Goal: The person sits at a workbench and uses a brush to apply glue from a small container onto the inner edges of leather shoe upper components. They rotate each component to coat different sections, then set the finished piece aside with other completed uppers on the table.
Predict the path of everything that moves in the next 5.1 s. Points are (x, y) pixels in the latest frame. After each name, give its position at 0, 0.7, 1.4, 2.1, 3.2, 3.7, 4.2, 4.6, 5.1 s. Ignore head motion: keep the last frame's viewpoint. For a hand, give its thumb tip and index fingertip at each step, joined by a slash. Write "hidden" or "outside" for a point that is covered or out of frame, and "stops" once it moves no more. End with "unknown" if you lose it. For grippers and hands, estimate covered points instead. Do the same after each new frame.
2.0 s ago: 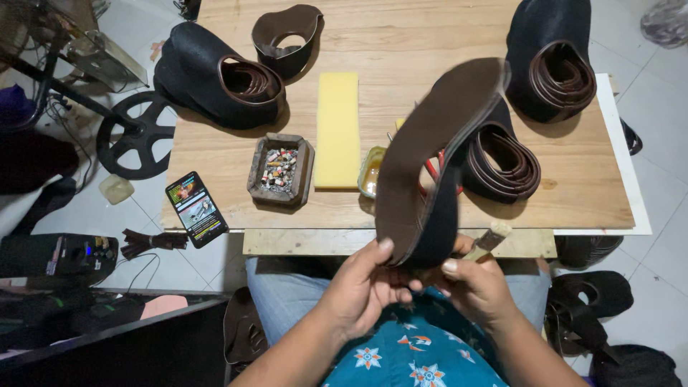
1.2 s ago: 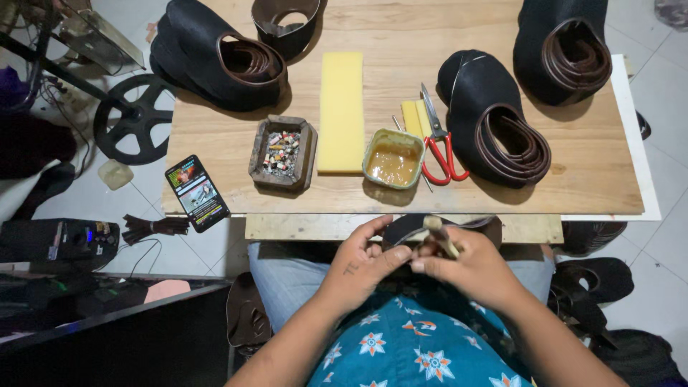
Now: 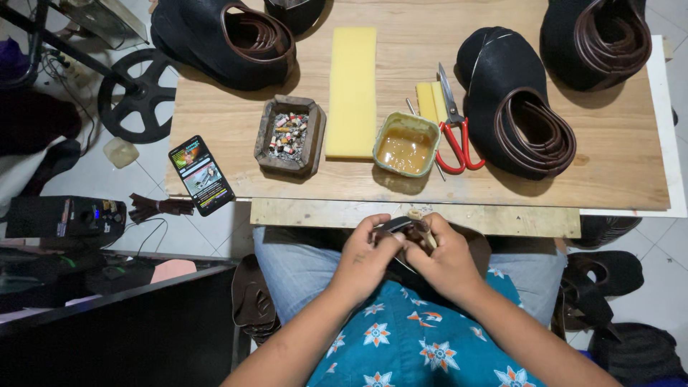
glue brush with cream and red handle: (428, 239) (428, 250) (432, 144) (461, 183) (414, 248) (413, 244) (410, 245) (409, 244) (425, 149)
black leather shoe upper with brown lining: (428, 245) (396, 247) (394, 236) (392, 238) (378, 242) (376, 240) (372, 242) (376, 243) (383, 244)
left hand: (398, 238)/(392, 218) (358, 216)/(364, 196) (348, 208)/(350, 188) (344, 201)/(352, 186) (347, 210)/(352, 190) (349, 210)/(358, 196) (348, 203)/(361, 206) (350, 203)/(361, 208) (347, 207)/(360, 197)
right hand: (408, 245)/(416, 231) (429, 264)/(415, 239) (437, 151)/(441, 137) (460, 189)/(464, 176) (410, 260)/(412, 246) (409, 256)/(410, 243) (405, 259)/(403, 243) (408, 263)/(402, 245) (416, 154)/(423, 142)

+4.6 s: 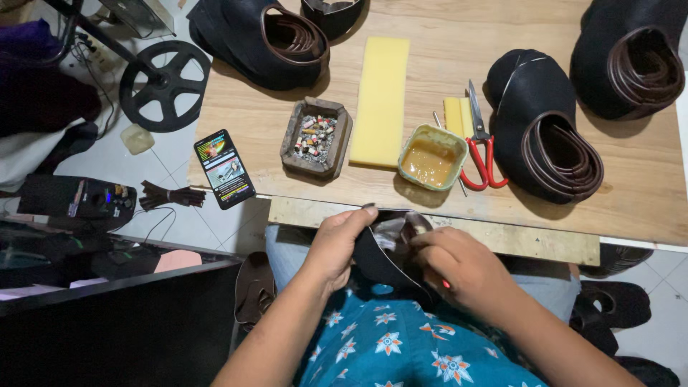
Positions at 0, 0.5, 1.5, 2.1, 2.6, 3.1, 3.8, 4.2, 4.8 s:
glue brush with cream and red handle: (428, 256) (449, 164) (447, 244) (424, 248) (427, 257) (434, 269) (461, 166) (486, 177) (423, 276)
black leather shoe upper with brown lining: (391, 253) (399, 253) (396, 250) (393, 247) (398, 246) (407, 245) (405, 239) (399, 241) (400, 235)
left hand: (369, 210)/(379, 216) (367, 214)/(379, 204) (364, 214)/(376, 199) (374, 217)/(384, 202) (377, 235)/(392, 203) (373, 255)/(389, 204) (362, 243)/(366, 195) (353, 226)/(361, 186) (370, 215)/(371, 181)
right hand: (424, 276)/(421, 257) (440, 167)/(448, 156) (444, 255)/(449, 244) (423, 264)/(424, 250) (417, 272)/(418, 255) (432, 278)/(436, 267) (452, 172)/(459, 161) (472, 183)/(476, 168) (418, 304)/(419, 284)

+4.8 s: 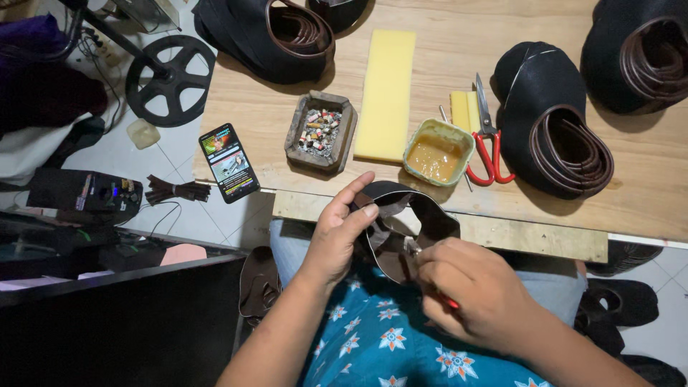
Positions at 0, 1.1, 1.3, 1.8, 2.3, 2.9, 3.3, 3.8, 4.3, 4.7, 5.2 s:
glue brush with cream and red handle: (428, 271) (438, 270) (457, 264) (430, 253) (453, 158) (426, 226) (410, 231) (412, 226) (452, 165) (460, 206) (410, 225)
black leather shoe upper with brown lining: (404, 230) (414, 237) (417, 238) (400, 243) (420, 249) (410, 245) (410, 243) (418, 248) (419, 231) (417, 229) (403, 242)
left hand: (374, 210)/(376, 176) (386, 230)/(390, 188) (380, 221)/(385, 187) (367, 218)/(380, 198) (345, 207)/(370, 200) (353, 211)/(371, 190) (357, 217)/(375, 192) (361, 220)/(376, 196) (351, 213)/(370, 199) (351, 215)/(367, 197) (354, 226)/(370, 205)
right hand: (423, 299)/(423, 278) (427, 276)/(431, 268) (448, 267)/(455, 256) (427, 268)/(431, 256) (443, 160)/(448, 148) (440, 230)/(431, 221) (425, 224)/(410, 224) (428, 218)/(410, 217) (444, 161)/(448, 155) (480, 200)/(465, 194) (434, 226)/(417, 221)

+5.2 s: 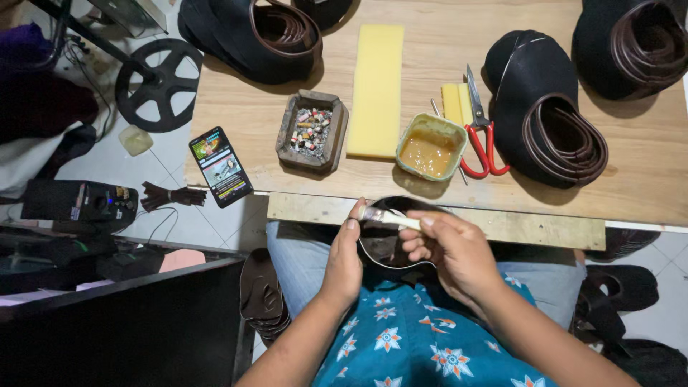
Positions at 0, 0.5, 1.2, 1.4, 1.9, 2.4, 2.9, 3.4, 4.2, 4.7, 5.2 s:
glue brush with cream and red handle: (406, 221) (419, 214) (484, 135) (435, 209) (413, 217) (402, 228) (414, 258) (445, 154) (392, 228) (405, 240) (418, 232)
black leather shoe upper with brown lining: (400, 239) (402, 237) (412, 229) (402, 227) (402, 234) (409, 233) (404, 234) (397, 240) (390, 244) (392, 244) (404, 247)
left hand: (350, 225)/(365, 203) (355, 223)/(371, 205) (340, 213)/(367, 200) (346, 213)/(367, 197) (355, 224)/(368, 198) (352, 221)/(374, 195) (341, 211)/(361, 189) (349, 208)/(352, 193) (338, 202)/(373, 191) (357, 209)/(380, 199) (367, 224)/(384, 203)
right hand: (430, 221)/(413, 217) (440, 216)/(424, 207) (486, 152)/(480, 143) (452, 206)/(435, 201) (429, 218)/(415, 210) (410, 239)/(403, 224) (433, 269)/(421, 254) (442, 157)/(445, 145) (408, 243)/(398, 227) (418, 244)/(408, 237) (436, 229)/(421, 225)

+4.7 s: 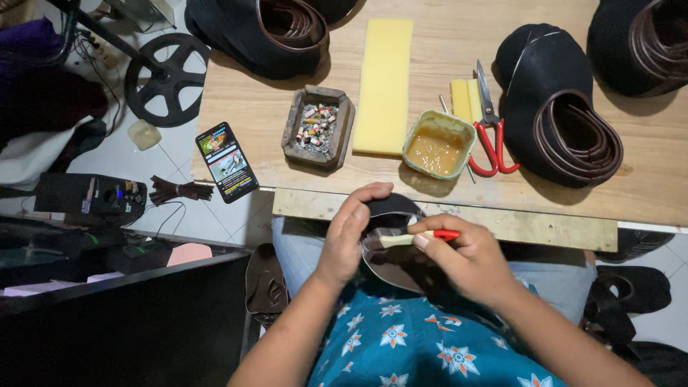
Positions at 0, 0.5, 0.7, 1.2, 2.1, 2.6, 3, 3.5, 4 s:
glue brush with cream and red handle: (411, 239) (424, 230) (437, 215) (406, 213) (611, 201) (596, 233) (612, 190) (594, 192) (617, 248)
black leather shoe upper with brown lining: (398, 243) (410, 246) (413, 245) (407, 239) (383, 30) outside outside stops
black leather shoe upper with brown lining: (559, 103) (559, 103) (559, 103) (559, 103) (559, 103) (559, 103) (559, 103) (559, 103) (493, 166)
left hand: (362, 207)/(386, 197) (372, 222)/(390, 201) (364, 215)/(378, 196) (359, 209)/(377, 199) (326, 77)/(341, 70) (376, 0)/(368, 18) (361, 162)/(376, 174) (365, 201)/(378, 212) (401, 213)/(415, 204)
right hand: (424, 242)/(414, 236) (442, 228)/(428, 223) (462, 218)/(448, 210) (422, 242)/(414, 221) (628, 224)/(630, 212) (626, 249)/(611, 243) (587, 191)/(596, 181) (554, 201)/(570, 184) (587, 241)/(576, 218)

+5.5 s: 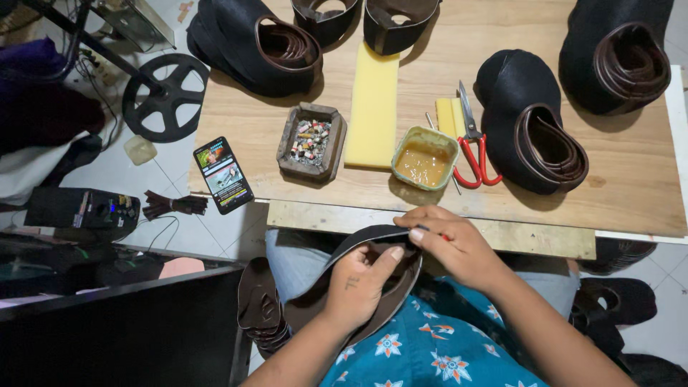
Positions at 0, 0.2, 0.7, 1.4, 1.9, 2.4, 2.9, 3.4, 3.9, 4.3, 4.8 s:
glue brush with cream and red handle: (436, 233) (433, 225) (464, 174) (473, 152) (409, 203) (401, 196) (445, 174) (447, 199) (398, 221) (402, 225) (442, 167)
black leather shoe upper with brown lining: (360, 277) (363, 268) (350, 218) (357, 214) (357, 215) (377, 249) (374, 251) (373, 249) (372, 251) (371, 250) (365, 248)
left hand: (393, 256)/(399, 248) (392, 254)/(396, 270) (370, 202)/(380, 207) (373, 199)/(377, 188) (374, 201)/(387, 201) (373, 206)/(383, 209) (370, 211)/(380, 213) (369, 214)/(378, 213) (357, 215)/(369, 212) (356, 212)/(375, 211) (355, 221)/(360, 226)
right hand: (416, 235)/(400, 224) (414, 222)/(405, 215) (479, 149)/(460, 151) (467, 167)/(469, 150) (400, 208)/(399, 193) (398, 202)/(403, 191) (445, 177)/(452, 171) (449, 200)/(450, 189) (401, 229)/(402, 218) (399, 234)/(401, 223) (436, 170)/(443, 159)

